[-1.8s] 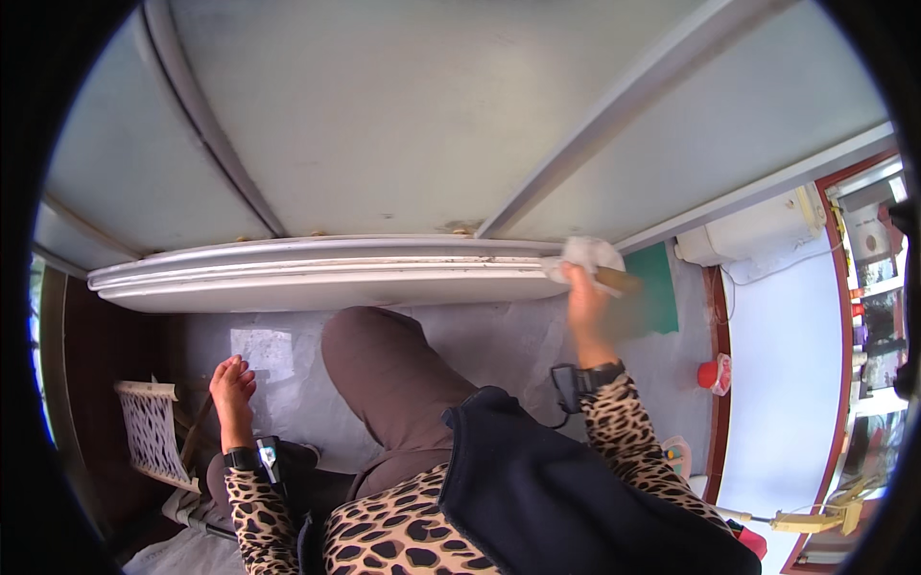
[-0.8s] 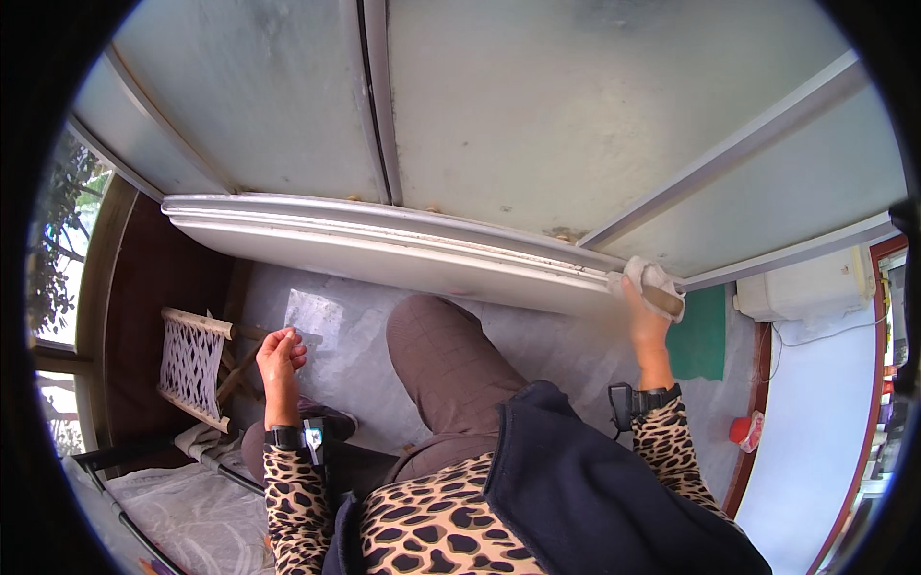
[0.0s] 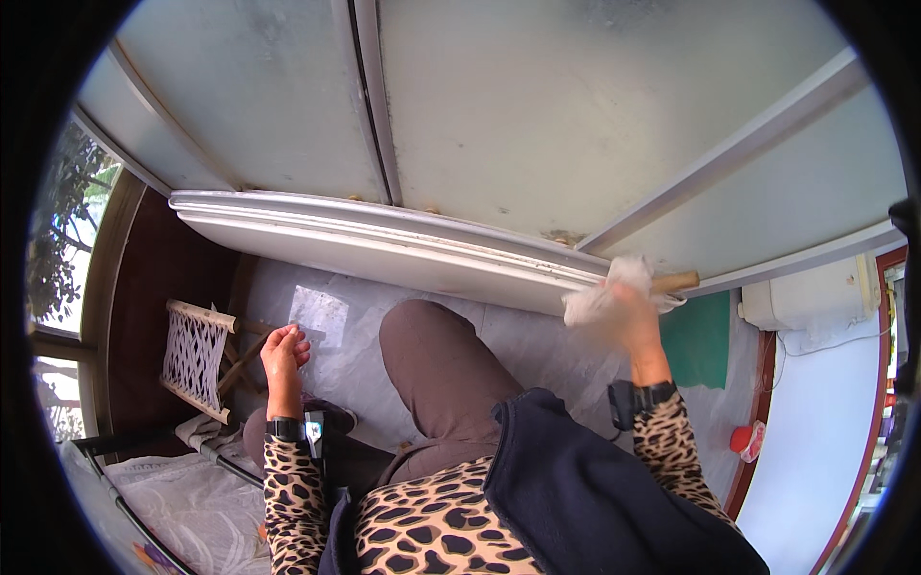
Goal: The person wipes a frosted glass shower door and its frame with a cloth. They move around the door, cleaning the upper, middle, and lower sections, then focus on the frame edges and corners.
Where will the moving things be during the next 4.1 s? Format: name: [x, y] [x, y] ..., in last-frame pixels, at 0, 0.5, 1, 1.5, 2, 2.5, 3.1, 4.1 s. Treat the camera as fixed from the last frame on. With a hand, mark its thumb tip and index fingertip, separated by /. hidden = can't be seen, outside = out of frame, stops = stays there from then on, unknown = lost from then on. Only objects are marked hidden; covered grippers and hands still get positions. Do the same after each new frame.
white cleaning cloth: [616, 290] [530, 247] [588, 257] [585, 261] [649, 273] [581, 261] [707, 304] [691, 298]
wooden-handled scraper: [659, 285] [564, 263] [611, 260] [619, 275] [671, 276] [608, 281] [721, 317] [688, 309]
right hand: [597, 288]/[601, 278] [515, 259]/[520, 242] [572, 269]/[582, 246] [579, 277]/[580, 259] [642, 287]/[649, 273] [572, 280]/[579, 256] [700, 312]/[711, 308] [681, 300]/[686, 292]

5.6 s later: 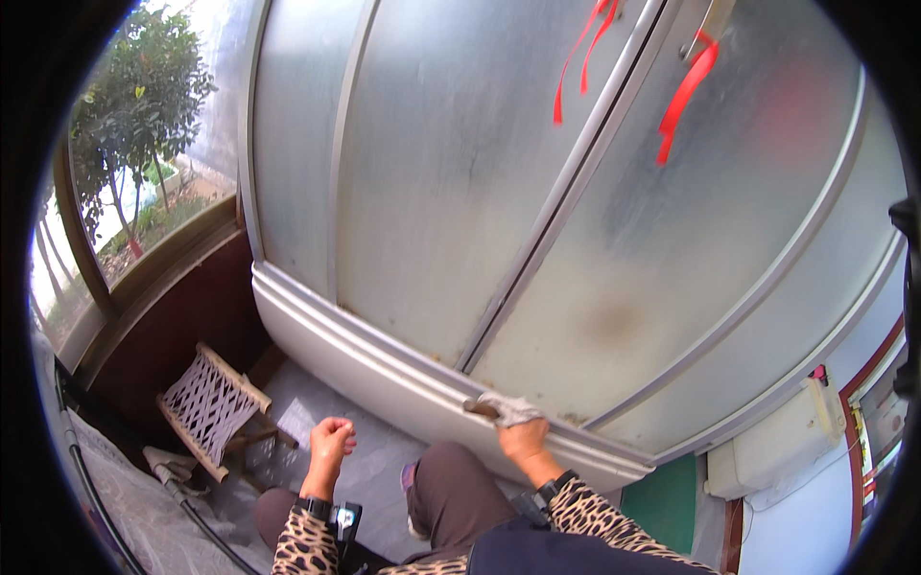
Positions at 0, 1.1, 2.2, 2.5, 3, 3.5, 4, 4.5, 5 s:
white cleaning cloth: [509, 410] [544, 401] [682, 547] [712, 438] [460, 344] [401, 416] [378, 415] [371, 414] [347, 430]
wooden-handled scraper: [485, 410] [555, 383] [674, 539] [727, 410] [538, 277] [439, 399] [424, 425] [424, 423] [421, 432]
left hand: [348, 425]/[350, 426] [344, 429]/[346, 430] [318, 450]/[319, 450] [348, 441]/[350, 437] [433, 429]/[339, 349] [332, 406]/[354, 395] [304, 396]/[340, 387] [295, 403]/[334, 393] [275, 405]/[325, 391]
right hand: [499, 415]/[489, 401] [535, 407]/[537, 392] [683, 556]/[674, 533] [728, 449]/[708, 422] [484, 305]/[478, 280] [490, 359]/[452, 352] [480, 393]/[464, 379] [459, 410]/[492, 352] [441, 434]/[444, 407]

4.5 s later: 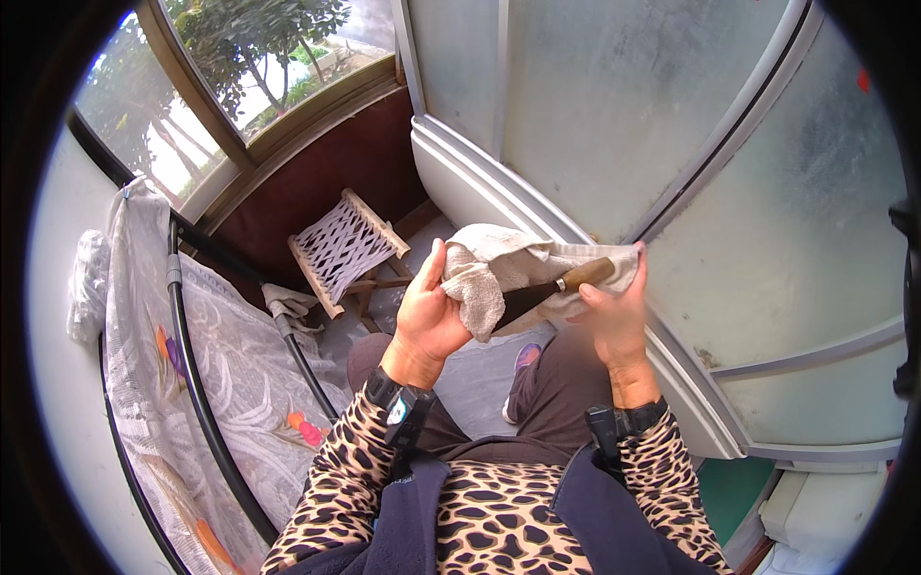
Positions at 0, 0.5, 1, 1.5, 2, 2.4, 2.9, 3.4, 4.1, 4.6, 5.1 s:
white cleaning cloth: [507, 267] [481, 274] [456, 227] [540, 271] [505, 288] [490, 265] [499, 254] [670, 366] [682, 514] [702, 513] [731, 517]
wooden-handled scraper: [553, 287] [546, 297] [521, 350] [564, 332] [552, 341] [526, 335] hidden hidden hidden hidden hidden
left hand: [436, 243]/[478, 239] [418, 240]/[471, 233] [401, 176]/[453, 168] [453, 268]/[433, 237] [499, 271]/[504, 253] [491, 254]/[502, 252] [515, 258]/[530, 260] [522, 295]/[536, 289] [442, 310]/[457, 308] [424, 304]/[436, 301] [436, 291]/[448, 290]
right hand: [588, 286]/[632, 244] [564, 306]/[574, 279] [534, 366]/[534, 363] [575, 330]/[561, 319] [548, 318]/[538, 303] [496, 347]/[513, 281] [536, 290]/[525, 254] [715, 378]/[702, 367] [696, 528]/[690, 524] [730, 525]/[718, 519] outside

